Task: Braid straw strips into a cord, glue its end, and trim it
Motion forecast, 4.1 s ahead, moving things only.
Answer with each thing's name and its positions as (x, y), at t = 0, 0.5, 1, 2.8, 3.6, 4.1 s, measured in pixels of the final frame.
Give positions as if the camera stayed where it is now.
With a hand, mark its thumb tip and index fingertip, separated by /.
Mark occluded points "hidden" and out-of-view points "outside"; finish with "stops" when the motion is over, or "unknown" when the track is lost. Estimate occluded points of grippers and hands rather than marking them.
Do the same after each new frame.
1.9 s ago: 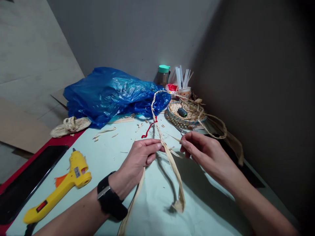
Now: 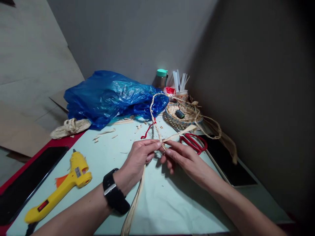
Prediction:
left hand: (164, 142)/(165, 150) (164, 147)/(162, 153) (168, 155)/(172, 152) (168, 175)/(171, 162) (175, 157)/(174, 158) (164, 158)/(164, 159)
right hand: (165, 148)/(158, 147) (170, 156)/(160, 144) (173, 156)/(162, 148) (163, 153)/(160, 161) (169, 153)/(167, 165) (171, 161)/(166, 162)

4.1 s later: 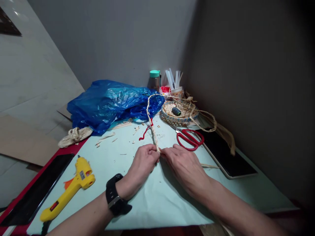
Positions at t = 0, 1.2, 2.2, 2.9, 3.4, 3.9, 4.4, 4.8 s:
left hand: (160, 156)/(160, 157) (160, 155)/(159, 158) (158, 154)/(159, 151) (159, 181)/(166, 172) (168, 158)/(167, 152) (160, 151)/(158, 159) (160, 156)/(158, 164) (162, 157)/(160, 159)
right hand: (168, 158)/(164, 159) (161, 174)/(157, 170) (161, 152)/(166, 163) (161, 155)/(171, 164) (161, 153)/(159, 165) (162, 155)/(167, 166) (170, 167)/(164, 168) (164, 181)/(159, 175)

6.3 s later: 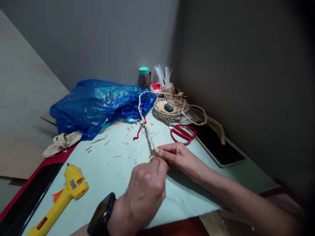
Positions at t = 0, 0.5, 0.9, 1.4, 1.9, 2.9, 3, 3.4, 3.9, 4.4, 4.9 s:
left hand: (162, 169)/(166, 173) (160, 151)/(159, 154) (161, 155)/(156, 167) (160, 154)/(161, 167) (161, 155)/(164, 159) (163, 166)/(166, 176) (166, 171)/(168, 176) (165, 166)/(164, 172) (162, 156)/(162, 165) (160, 158)/(156, 172) (158, 157)/(160, 168)
right hand: (156, 152)/(162, 165) (156, 153)/(155, 163) (162, 157)/(165, 156) (168, 180)/(156, 174) (157, 158)/(155, 153) (160, 155)/(165, 165) (161, 155)/(165, 165) (160, 154)/(162, 163) (158, 157)/(163, 166) (161, 159)/(163, 164) (162, 175)/(157, 171)

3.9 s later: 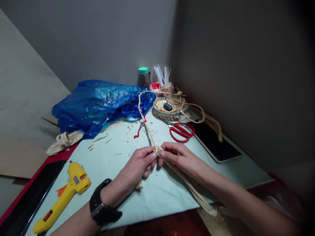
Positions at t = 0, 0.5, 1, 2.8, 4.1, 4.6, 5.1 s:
left hand: (161, 153)/(161, 161) (158, 155)/(155, 167) (157, 154)/(158, 164) (158, 155)/(154, 158) (159, 156)/(166, 162) (159, 156)/(163, 162) (159, 154)/(163, 162)
right hand: (157, 153)/(161, 161) (159, 155)/(162, 160) (160, 170)/(156, 166) (161, 154)/(161, 167) (164, 180)/(154, 169) (184, 135)/(178, 126) (197, 95)/(196, 97)

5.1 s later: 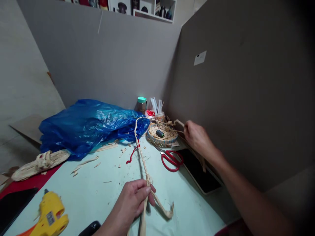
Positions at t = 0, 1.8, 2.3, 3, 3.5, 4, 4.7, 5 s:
braided straw cord: (137, 140) (109, 118) (133, 132) (134, 133) (135, 134) (134, 132) stops
red-handled scissors: (169, 157) (169, 157) (169, 157) (166, 156) (165, 158) (167, 186) (155, 189) (156, 186)
right hand: (186, 129)/(184, 130) (137, 35)/(136, 34) (164, 89)/(165, 87) (167, 164)/(168, 163) (172, 160)/(168, 158) (163, 204)/(158, 174) (153, 195)/(148, 181) (149, 195)/(151, 195)

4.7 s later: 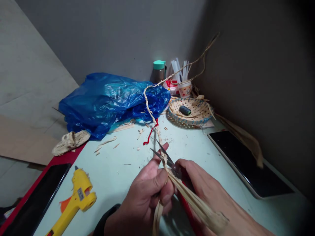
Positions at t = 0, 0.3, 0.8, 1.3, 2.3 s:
red-handled scissors: (182, 182) (183, 178) (193, 179) (192, 183) (205, 179)
left hand: (168, 166)/(166, 148) (168, 165)/(167, 147) (167, 165)/(169, 147) (170, 166)/(169, 149) (173, 171)/(173, 176)
right hand: (181, 194)/(174, 174) (176, 192)/(179, 192) (186, 192)/(186, 177) (194, 191)/(185, 182) (190, 187)/(190, 172)

